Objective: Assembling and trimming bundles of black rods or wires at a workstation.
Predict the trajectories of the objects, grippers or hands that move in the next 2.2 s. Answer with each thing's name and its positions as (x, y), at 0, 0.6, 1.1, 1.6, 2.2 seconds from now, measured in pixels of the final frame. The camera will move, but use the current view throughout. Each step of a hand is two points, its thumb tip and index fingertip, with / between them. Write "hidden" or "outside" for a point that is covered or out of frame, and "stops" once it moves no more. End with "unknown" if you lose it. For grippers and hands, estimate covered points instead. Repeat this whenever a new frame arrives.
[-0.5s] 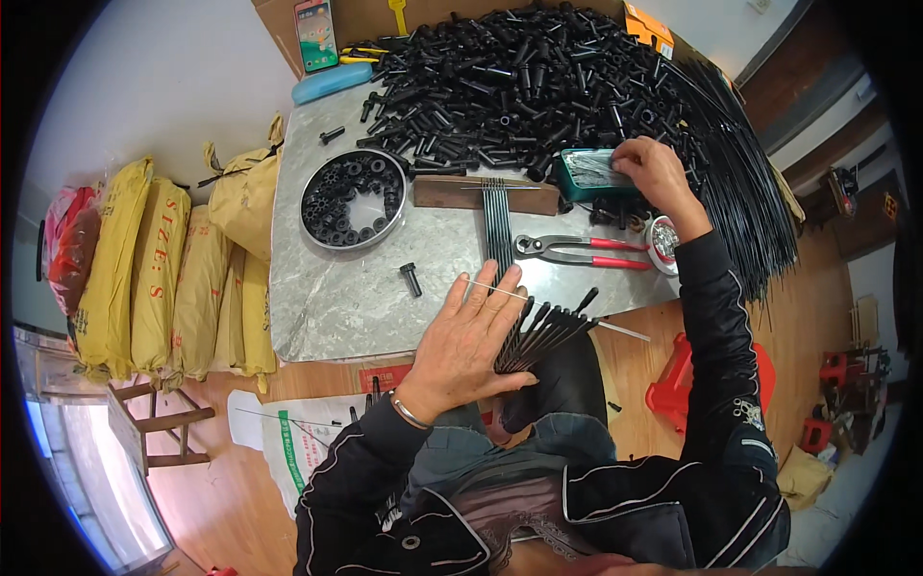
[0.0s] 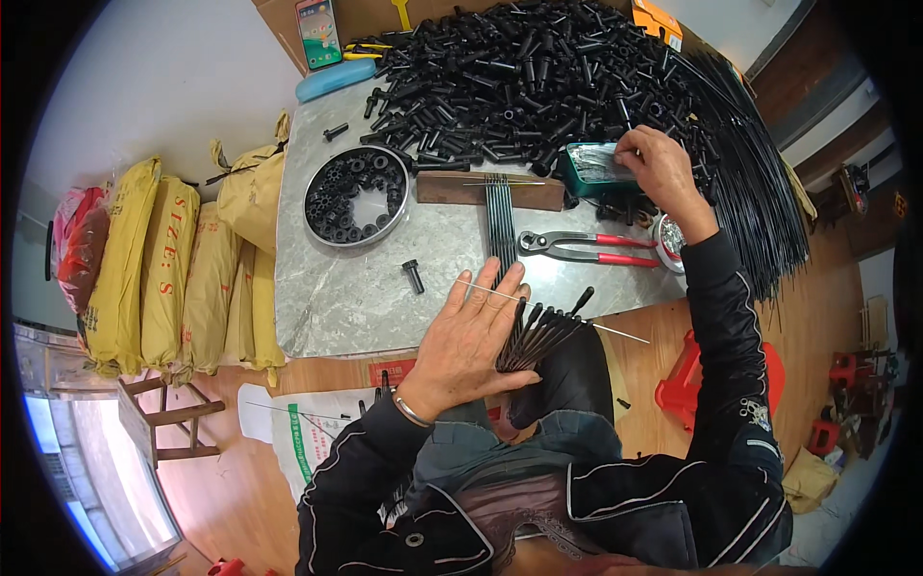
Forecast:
short thin silver wire: (600, 153) (508, 181) (503, 179) (502, 177) (495, 177)
right hand: (627, 156)/(627, 151) (546, 176)/(537, 172) (546, 174)/(538, 171) (537, 167)/(528, 170) (523, 167)/(514, 160)

